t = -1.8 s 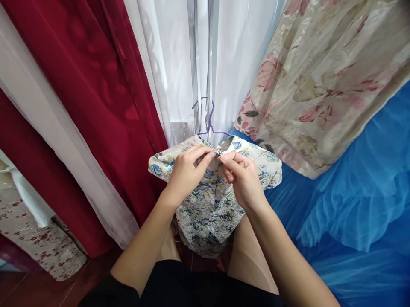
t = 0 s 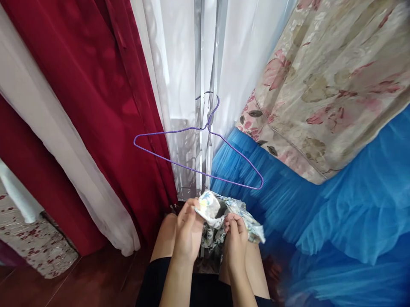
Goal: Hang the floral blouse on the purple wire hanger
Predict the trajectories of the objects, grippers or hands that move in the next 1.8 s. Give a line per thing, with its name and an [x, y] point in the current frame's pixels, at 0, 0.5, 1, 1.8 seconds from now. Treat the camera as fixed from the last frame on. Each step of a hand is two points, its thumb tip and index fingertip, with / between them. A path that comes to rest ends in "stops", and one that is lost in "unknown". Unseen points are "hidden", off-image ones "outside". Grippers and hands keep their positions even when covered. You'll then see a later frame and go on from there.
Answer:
white floral blouse: [218, 222] [221, 248] [246, 241] [207, 200]
left hand: [189, 201]/[195, 205] [220, 221]/[223, 226] [203, 243]/[196, 244] [145, 172]/[148, 171]
right hand: [231, 214]/[230, 220] [228, 229]/[204, 226] [280, 214]/[278, 213] [240, 165]/[235, 151]

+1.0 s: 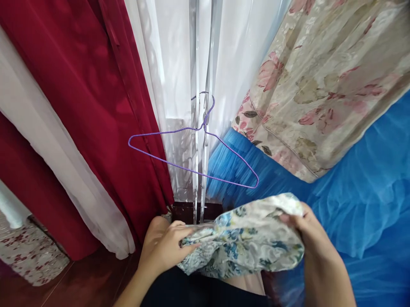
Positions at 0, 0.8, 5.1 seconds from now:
white floral blouse: [242, 240] [203, 200] [193, 200]
left hand: [200, 244]/[193, 246] [140, 174]/[143, 173] [180, 216]/[179, 205]
right hand: [275, 213]/[273, 212] [235, 165]/[230, 152] [200, 205]/[203, 217]

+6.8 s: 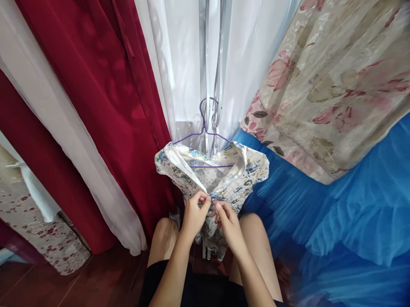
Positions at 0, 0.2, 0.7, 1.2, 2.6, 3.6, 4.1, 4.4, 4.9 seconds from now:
white floral blouse: [211, 189] [209, 189] [210, 189] [213, 189] [212, 191] [207, 192] [205, 178] [212, 203] [239, 255]
left hand: [209, 198]/[209, 203] [215, 207]/[213, 216] [204, 183]/[203, 184] [207, 189]/[207, 195] [211, 156]/[212, 166] [206, 150]/[197, 153] [145, 153]/[137, 160] [178, 182]/[171, 187] [246, 227]/[244, 230]
right hand: [216, 205]/[212, 210] [214, 198]/[214, 208] [212, 208]/[211, 215] [215, 210]/[214, 211] [215, 155]/[211, 169] [202, 157]/[203, 167] [201, 184]/[207, 193] unknown

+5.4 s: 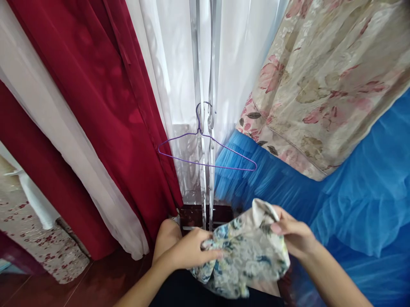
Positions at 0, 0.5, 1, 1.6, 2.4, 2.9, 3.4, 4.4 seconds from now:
white floral blouse: [243, 252] [216, 195] [204, 194] [211, 189] [184, 240] [211, 202] [208, 198] [208, 185]
purple wire hanger: [202, 148] [202, 148] [202, 148] [202, 148] [198, 187] [217, 145] stops
left hand: [222, 254]/[216, 253] [197, 198]/[192, 207] [149, 167]/[153, 169] [165, 142]/[167, 148] [211, 173]/[213, 177] [182, 196]/[175, 186] [205, 219]/[197, 205] [225, 232]/[232, 231]
right hand: [271, 230]/[264, 227] [230, 145]/[232, 147] [232, 153]/[229, 149] [263, 134]/[257, 142] [260, 194]/[261, 205] [262, 156]/[259, 164] [230, 217]/[222, 226] [230, 160]/[232, 173]

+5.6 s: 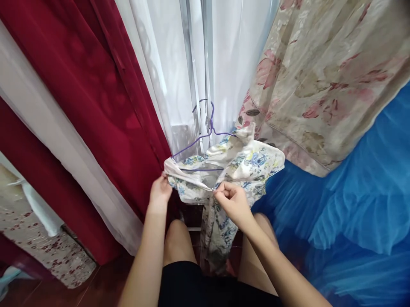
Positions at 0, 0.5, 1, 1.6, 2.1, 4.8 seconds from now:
white floral blouse: [221, 177] [236, 200] [237, 229] [230, 242] [226, 237] hidden
right hand: [215, 193]/[222, 200] [252, 222]/[256, 235] unknown

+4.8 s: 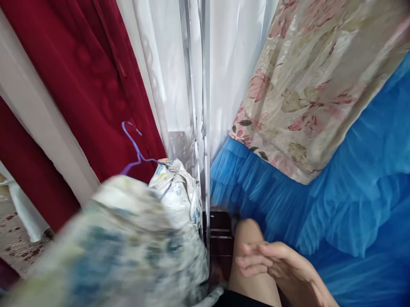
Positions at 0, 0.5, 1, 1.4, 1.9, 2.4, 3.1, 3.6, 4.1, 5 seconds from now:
white floral blouse: hidden hidden [186, 214] [188, 209] [193, 208] [199, 201] [191, 199] [193, 192] [203, 197] [246, 253]
right hand: [301, 299]/[254, 251] [270, 256]/[248, 243] [221, 232]/[215, 240] [199, 214]/[199, 226] [204, 221]/[205, 232] [198, 229]/[199, 243] [199, 161]/[198, 167] [197, 177]/[200, 185] [207, 208]/[207, 216] [248, 231]/[250, 235]

